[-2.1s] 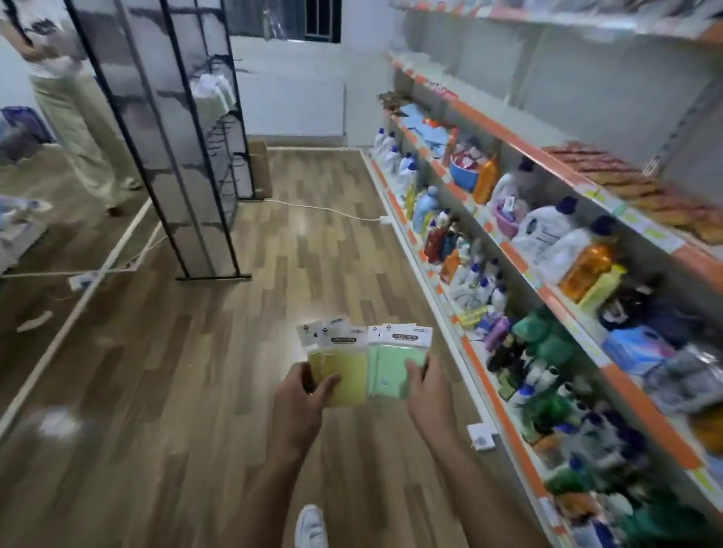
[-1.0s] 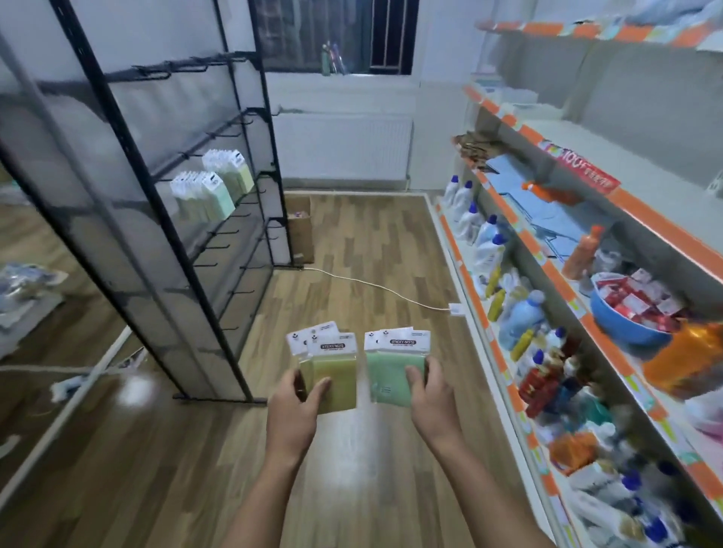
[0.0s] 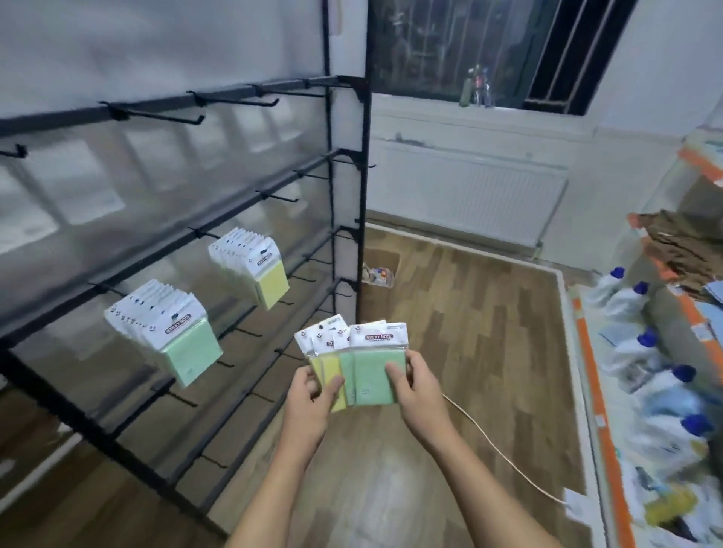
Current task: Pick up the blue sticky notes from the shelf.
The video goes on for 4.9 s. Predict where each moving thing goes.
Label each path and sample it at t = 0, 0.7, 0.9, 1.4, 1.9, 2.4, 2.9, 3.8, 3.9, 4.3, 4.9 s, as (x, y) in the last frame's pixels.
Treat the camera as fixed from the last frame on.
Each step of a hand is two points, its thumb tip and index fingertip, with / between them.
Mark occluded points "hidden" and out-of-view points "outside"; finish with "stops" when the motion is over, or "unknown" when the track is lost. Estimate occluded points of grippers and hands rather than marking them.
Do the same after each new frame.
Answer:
green sticky note pack: (378, 364) (272, 333) (262, 322) (193, 329) (178, 312) hidden hidden hidden hidden hidden hidden
green sticky note pack: (348, 366) (235, 375) (199, 381) (174, 377) (183, 369) (207, 341) (191, 342) (180, 343) stops
yellow sticky note pack: (330, 368) (215, 389) (168, 402) (133, 403) (151, 387) (180, 384) (165, 397) (245, 309) (264, 288) (279, 270) (277, 242)
yellow sticky note pack: (314, 359) (198, 397) (148, 412) (110, 406) (131, 393) (134, 404) (112, 421) (210, 321) (233, 307) (260, 297) (284, 277)
left hand: (338, 381)/(331, 375) (240, 387)/(227, 393) (196, 402)/(178, 402) (159, 401)/(141, 398) (177, 385)/(159, 384) (180, 393)/(166, 395) (165, 410)/(147, 409) (243, 320)/(228, 321) (247, 313)/(244, 313) (264, 306)/(264, 308) (286, 289)/(285, 289)
right hand: (390, 365)/(387, 359) (276, 304)/(284, 318) (264, 292)/(277, 311) (189, 306)/(211, 323) (190, 302)/(202, 294) (201, 298)/(220, 311) (191, 305)/(211, 315) (241, 277)/(247, 283) (261, 257)/(266, 263) (275, 247)/(282, 245) (283, 251)/(288, 256)

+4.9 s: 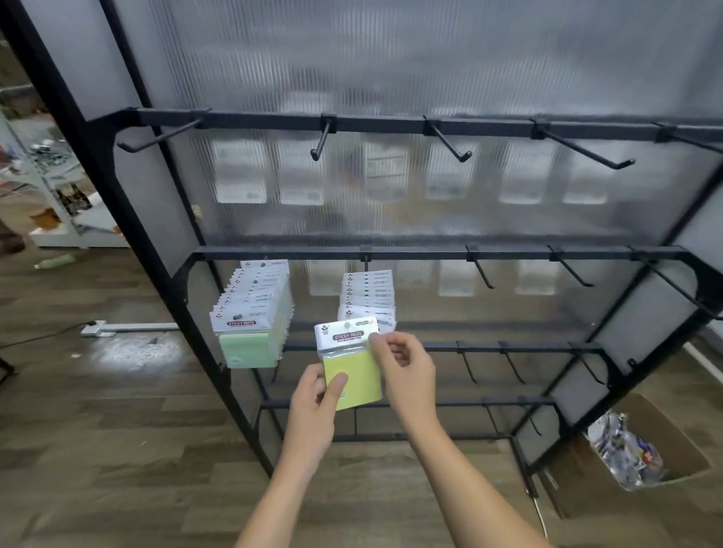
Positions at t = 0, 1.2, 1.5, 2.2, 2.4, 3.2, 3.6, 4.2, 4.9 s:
yellow sticky note pack: (351, 364) (361, 348) (359, 343) hidden hidden hidden hidden hidden hidden
left hand: (342, 378)/(343, 376) (303, 380)/(302, 374) (295, 375)/(294, 373) outside outside outside outside outside outside
right hand: (375, 337)/(380, 345) (382, 320)/(381, 340) (380, 324)/(395, 325) outside outside outside outside outside outside

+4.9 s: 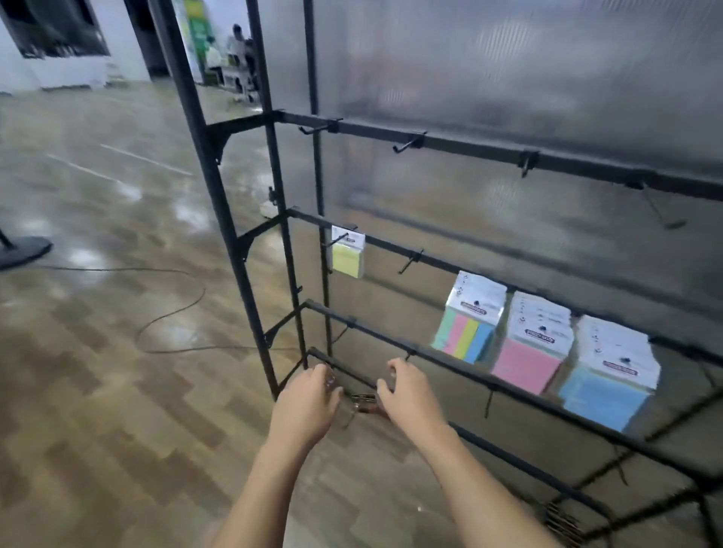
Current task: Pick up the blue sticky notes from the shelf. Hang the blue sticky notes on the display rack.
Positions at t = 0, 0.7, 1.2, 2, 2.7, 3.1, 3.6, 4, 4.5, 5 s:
yellow sticky note pack: (347, 253) (347, 253) (343, 253) (328, 264) (383, 311) outside outside hidden hidden hidden
yellow sticky note pack: hidden hidden hidden (342, 247) (335, 289) (508, 465) outside hidden hidden hidden
left hand: (340, 384)/(330, 379) (325, 302)/(321, 296) (307, 270)/(305, 266) (339, 262)/(336, 261) (330, 300)/(322, 302) (488, 458)/(474, 457) outside unknown
right hand: (379, 378)/(387, 365) (356, 301)/(367, 294) (345, 260)/(359, 266) (339, 273)/(338, 276) (387, 323)/(391, 327) outside outside unknown

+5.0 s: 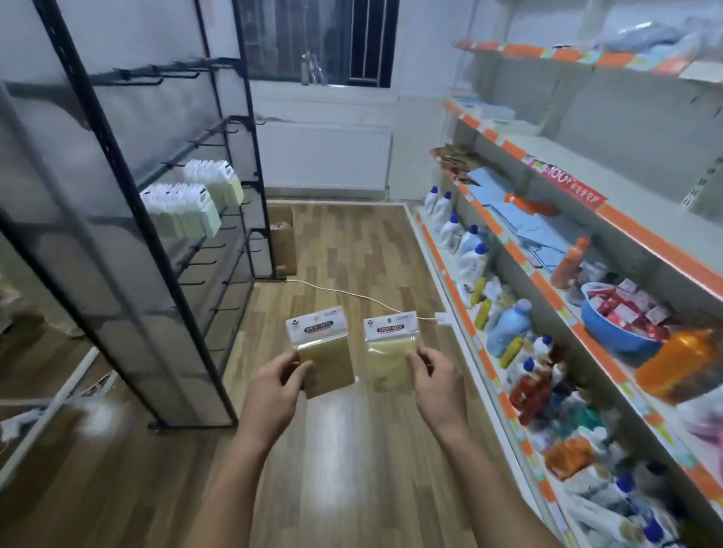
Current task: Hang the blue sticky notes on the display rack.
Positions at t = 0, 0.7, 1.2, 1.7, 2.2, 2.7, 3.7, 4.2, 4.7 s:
yellow sticky note pack: (392, 354) (285, 204) (245, 175) (241, 180) (236, 175) hidden hidden hidden hidden
yellow sticky note pack: (323, 353) (253, 206) (229, 176) (238, 172) (253, 170) (250, 164) (245, 158) hidden hidden
left hand: (308, 366)/(310, 374) (247, 218)/(251, 216) (224, 187)/(227, 188) (236, 185)/(240, 191) (251, 183)/(251, 183) (242, 187)/(238, 187) (232, 211)/(231, 213) (273, 411)/(279, 425) outside
right hand: (411, 355)/(407, 361) (295, 204)/(294, 207) (255, 172)/(253, 178) (246, 175)/(246, 179) (248, 173)/(244, 175) (239, 159)/(249, 167) (224, 177)/(221, 174) (245, 397)/(228, 416) outside

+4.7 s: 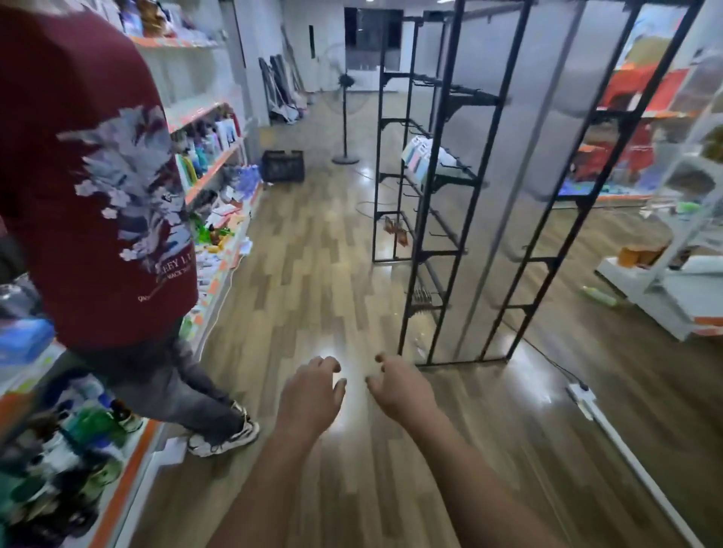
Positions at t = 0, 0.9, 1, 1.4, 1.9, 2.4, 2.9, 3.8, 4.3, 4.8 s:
pink sticky note pack: hidden (417, 158) (417, 158) (417, 158) (417, 158) (417, 158) (414, 156) (391, 182) (349, 238) (314, 364)
pink sticky note pack: hidden hidden hidden hidden hidden hidden hidden (405, 180) (364, 241) (329, 387)
multicolor striped sticky note packs: hidden (411, 150) (411, 150) (411, 150) (411, 150) (411, 150) (409, 147) (395, 169) (376, 225) (390, 352)
left hand: (344, 376)/(339, 366) (329, 197)/(327, 196) (333, 192)/(331, 190) (353, 156)/(352, 155) (388, 154)/(389, 154) (407, 149)/(409, 149) (408, 148)/(407, 146) (391, 168)/(398, 168) (373, 225)/(380, 220) (387, 348)/(396, 350)
right hand: (366, 374)/(377, 355) (345, 199)/(350, 200) (347, 192)/(352, 193) (366, 157)/(370, 159) (395, 156)/(399, 159) (414, 160)/(419, 165) (414, 156)/(413, 161) (389, 185)/(392, 185) (341, 242)/(343, 243) (298, 368)/(299, 373)

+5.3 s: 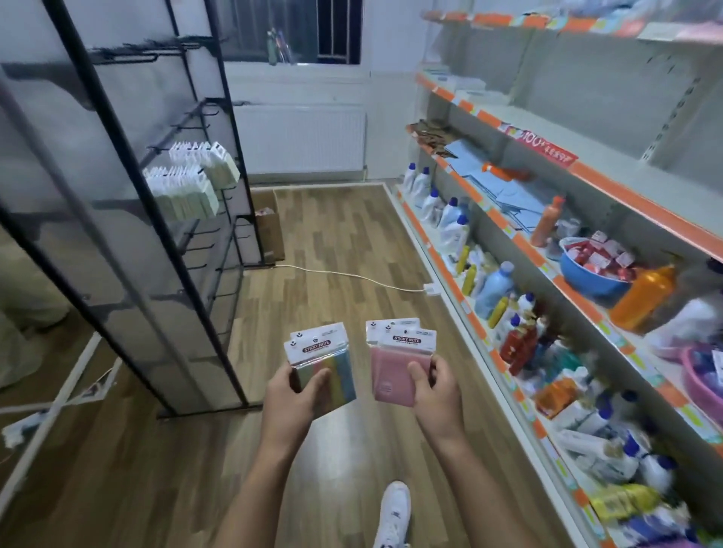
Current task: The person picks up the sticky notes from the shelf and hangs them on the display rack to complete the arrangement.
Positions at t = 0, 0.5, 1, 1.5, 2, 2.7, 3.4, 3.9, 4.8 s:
pink sticky note pack: (401, 367) (346, 210) (318, 153) (279, 136) (259, 138) (231, 133) (210, 135) (203, 134) (203, 134)
pink sticky note pack: (376, 341) (327, 202) (304, 150) (268, 134) (251, 133) (225, 127) (227, 132) (230, 133) (215, 129)
multicolor striped sticky note packs: (323, 371) (307, 219) (290, 161) (260, 140) (248, 139) (218, 136) (223, 139) (228, 140) (230, 133)
left hand: (326, 373)/(320, 362) (310, 214)/(305, 218) (292, 158)/(288, 157) (269, 135)/(265, 133) (256, 132)/(252, 136) (223, 128)/(217, 129) (227, 132)/(221, 133) (230, 138)/(229, 139) (232, 131)/(228, 131)
right hand: (413, 365)/(411, 362) (355, 209)/(352, 208) (324, 152)/(323, 151) (283, 134)/(281, 133) (253, 126)/(255, 131) (220, 119)/(221, 122) (206, 123)/(205, 124) (216, 120)/(219, 125) (221, 120)/(223, 125)

